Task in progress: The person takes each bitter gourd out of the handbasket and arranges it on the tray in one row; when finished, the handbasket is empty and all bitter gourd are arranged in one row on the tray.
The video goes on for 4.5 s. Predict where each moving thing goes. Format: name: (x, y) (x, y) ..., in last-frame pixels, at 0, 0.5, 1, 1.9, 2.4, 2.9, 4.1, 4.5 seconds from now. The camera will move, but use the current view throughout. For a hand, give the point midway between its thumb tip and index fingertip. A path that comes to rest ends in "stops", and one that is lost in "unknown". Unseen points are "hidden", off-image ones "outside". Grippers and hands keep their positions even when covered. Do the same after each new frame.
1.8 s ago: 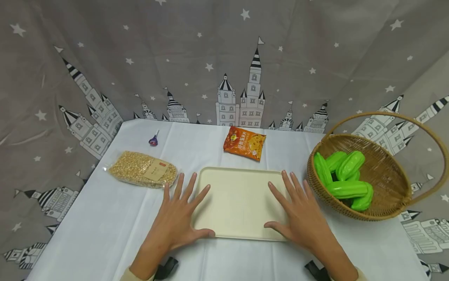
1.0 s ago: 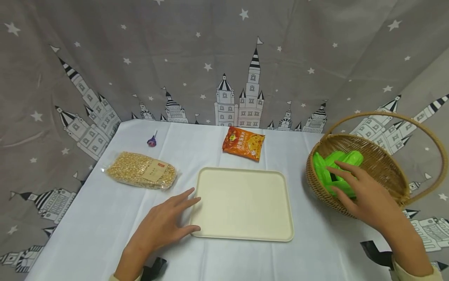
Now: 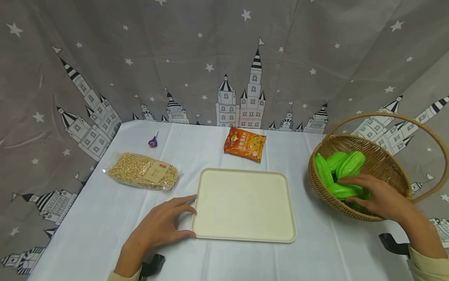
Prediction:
green bitter gourd: (348, 190) (349, 189) (352, 178) (310, 180) (279, 188) (255, 190) (215, 187) (211, 187)
right hand: (334, 193) (339, 190) (343, 181) (299, 180) (268, 188) (246, 190) (202, 179) (200, 179)

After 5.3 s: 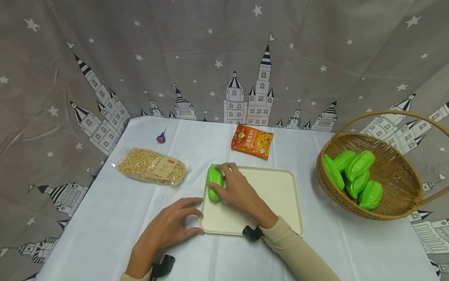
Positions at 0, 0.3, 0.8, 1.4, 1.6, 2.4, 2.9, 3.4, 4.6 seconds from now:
green bitter gourd: (333, 172) (333, 172) (333, 172) (333, 172) (333, 172) (337, 167) (335, 170) (335, 170) (344, 162)
right hand: (204, 175) (209, 174) (227, 169) (267, 162) (283, 161) (317, 162) (322, 166) (320, 171) (332, 160)

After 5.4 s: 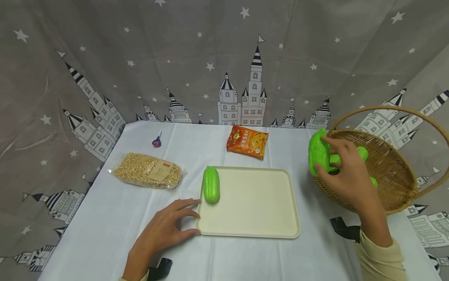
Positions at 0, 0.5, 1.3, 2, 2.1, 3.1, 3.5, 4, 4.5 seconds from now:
green bitter gourd: (319, 154) (278, 168) (238, 182) (227, 182) stops
right hand: (309, 153) (269, 166) (228, 178) (217, 178) (217, 178) (224, 172) (245, 160) (289, 145) (324, 142)

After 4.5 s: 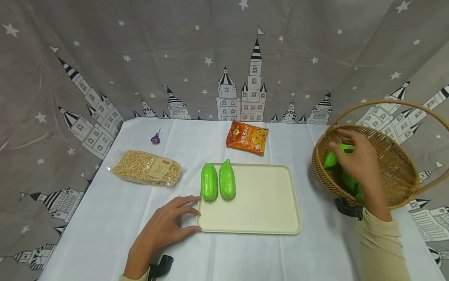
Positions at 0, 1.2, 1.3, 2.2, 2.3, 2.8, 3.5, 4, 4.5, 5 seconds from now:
green bitter gourd: hidden (353, 157) (352, 157) (357, 149) (358, 146) (359, 142) (336, 149) (310, 151) (283, 158) (263, 170)
right hand: (325, 137) (348, 139) (349, 143) (349, 141) (350, 140) (350, 133) (330, 139) (302, 143) (275, 150) (252, 162)

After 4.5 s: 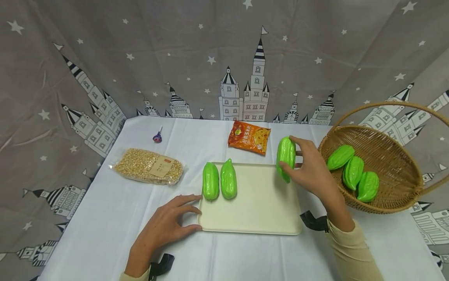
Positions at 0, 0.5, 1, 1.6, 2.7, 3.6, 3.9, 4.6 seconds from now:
green bitter gourd: (286, 158) (265, 170) (251, 179) (243, 182) stops
right hand: (277, 151) (254, 162) (239, 170) (231, 174) (249, 161) (311, 133) (324, 129) (338, 138)

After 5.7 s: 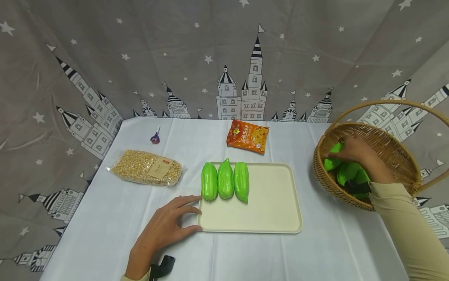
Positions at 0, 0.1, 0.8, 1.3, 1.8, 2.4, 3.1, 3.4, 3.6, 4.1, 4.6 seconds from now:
green bitter gourd: (334, 155) (334, 155) (341, 147) (344, 139) (335, 140) (302, 153) (273, 166) (265, 172) (261, 176) (257, 180) (257, 181)
right hand: (324, 148) (324, 147) (329, 139) (335, 131) (324, 132) (290, 146) (263, 158) (255, 164) (251, 167) (246, 173) (246, 171)

